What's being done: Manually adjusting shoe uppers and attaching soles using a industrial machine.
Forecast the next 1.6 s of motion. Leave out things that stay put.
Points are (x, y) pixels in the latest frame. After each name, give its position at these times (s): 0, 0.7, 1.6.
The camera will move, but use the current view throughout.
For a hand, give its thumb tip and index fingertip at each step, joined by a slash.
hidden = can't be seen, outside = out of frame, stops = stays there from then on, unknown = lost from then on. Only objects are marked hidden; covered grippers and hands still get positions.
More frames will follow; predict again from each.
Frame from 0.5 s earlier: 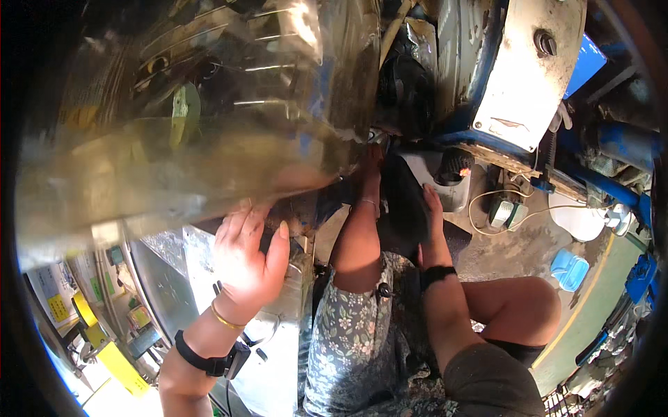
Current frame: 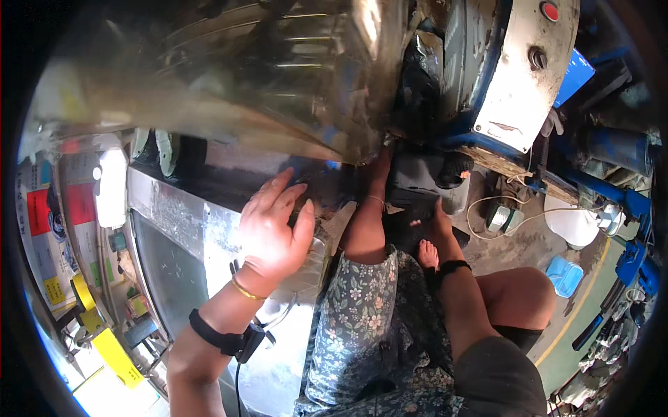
black shoe upper piece: (409, 214) (400, 236) hidden
right hand: (432, 200)/(421, 202) (391, 127)/(410, 116) (476, 329)/(486, 318)

